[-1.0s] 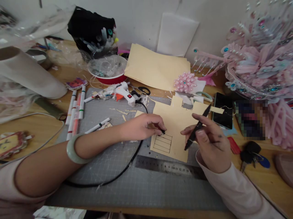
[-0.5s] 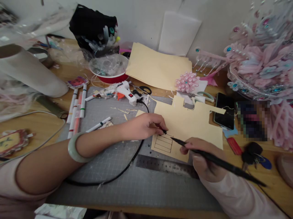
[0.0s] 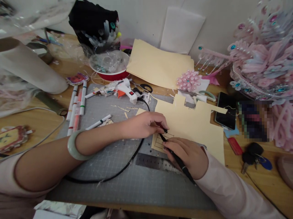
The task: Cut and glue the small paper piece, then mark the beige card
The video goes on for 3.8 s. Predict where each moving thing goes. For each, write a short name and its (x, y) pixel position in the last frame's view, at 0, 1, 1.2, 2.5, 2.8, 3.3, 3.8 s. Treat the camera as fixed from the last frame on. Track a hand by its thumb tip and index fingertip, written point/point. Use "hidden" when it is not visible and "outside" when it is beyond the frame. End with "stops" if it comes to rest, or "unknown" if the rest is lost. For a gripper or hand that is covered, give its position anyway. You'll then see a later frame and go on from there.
black dual-tip pen: (178, 159) (182, 153) (190, 143) (189, 139) (189, 138) (175, 107) (171, 107)
right hand: (166, 149)/(163, 147) (171, 146)/(165, 143) (175, 140)/(172, 136) (174, 138)/(173, 137) (174, 137)/(173, 136) (167, 111)/(169, 116) (162, 114)/(165, 119)

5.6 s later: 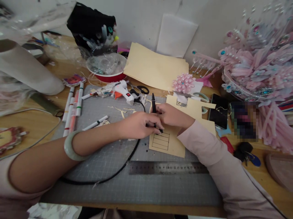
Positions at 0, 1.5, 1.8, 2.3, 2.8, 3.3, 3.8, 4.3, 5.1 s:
black dual-tip pen: (154, 108) (166, 157) (166, 157) (171, 156) (201, 143) (195, 144) (194, 144) (193, 145) (173, 162)
right hand: (152, 117)/(160, 118) (159, 148)/(156, 146) (159, 148)/(156, 146) (163, 149)/(160, 146) (184, 140)/(185, 140) (180, 142)/(179, 141) (179, 141)/(179, 141) (178, 142)/(178, 140) (165, 151)/(162, 148)

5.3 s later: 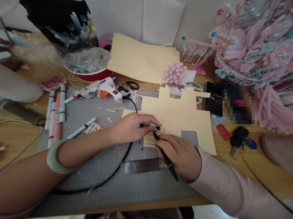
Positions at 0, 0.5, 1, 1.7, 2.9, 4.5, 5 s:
black dual-tip pen: (166, 158) (173, 155) (180, 139) (180, 141) (169, 108) hidden hidden
right hand: (160, 147)/(156, 144) (164, 146)/(160, 145) (168, 136)/(167, 133) (167, 138)/(167, 136) (158, 111)/(162, 118) unknown

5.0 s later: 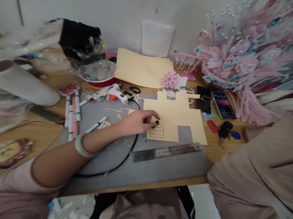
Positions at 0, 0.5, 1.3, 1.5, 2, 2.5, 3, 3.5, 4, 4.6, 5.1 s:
black dual-tip pen: hidden hidden (166, 112) (158, 94) (162, 69) (183, 54) (184, 112) (173, 123) stops
small black pen cap: (157, 122) (157, 122) (157, 117) (154, 105) (155, 84) (160, 99) (166, 117) (161, 123) stops
left hand: (156, 124)/(158, 121) (155, 125)/(157, 122) (157, 124)/(156, 121) (182, 135)/(183, 128) (226, 158)/(229, 160) outside (159, 119)/(159, 120) (153, 118)/(158, 118) (154, 119)/(162, 120) (153, 120)/(162, 122) (154, 121)/(164, 122)

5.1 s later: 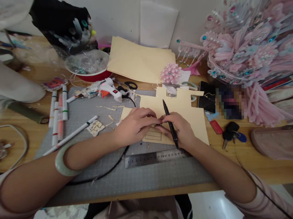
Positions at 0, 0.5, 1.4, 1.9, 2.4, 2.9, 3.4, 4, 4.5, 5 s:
black dual-tip pen: (171, 124) (194, 157) (168, 150) (170, 149) (182, 137) (181, 131) (182, 130) (182, 130) (178, 101) (157, 105)
right hand: (159, 126)/(161, 123) (173, 147)/(171, 148) (161, 140)/(162, 145) (163, 139)/(164, 145) (166, 129)/(170, 132) (166, 126)/(171, 129) (167, 126)/(173, 129) (167, 126)/(173, 129) (167, 103)/(170, 105) (151, 108)/(152, 110)

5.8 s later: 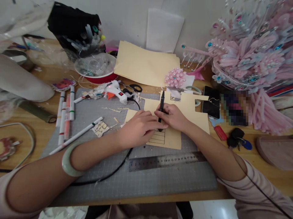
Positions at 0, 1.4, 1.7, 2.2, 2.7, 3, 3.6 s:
black dual-tip pen: (161, 108) (191, 121) (190, 120) (188, 123) (188, 123) (188, 124) (187, 128)
left hand: (155, 127)/(167, 128) (162, 127)/(166, 126) (162, 128)/(166, 127) (164, 129)/(168, 128) (165, 130)/(169, 128) stops
right hand: (155, 112)/(157, 115) (186, 117)/(186, 120) (180, 120)/(180, 122) (176, 124)/(177, 125) (175, 125)/(176, 126) (174, 126)/(175, 127) (175, 129)/(176, 131)

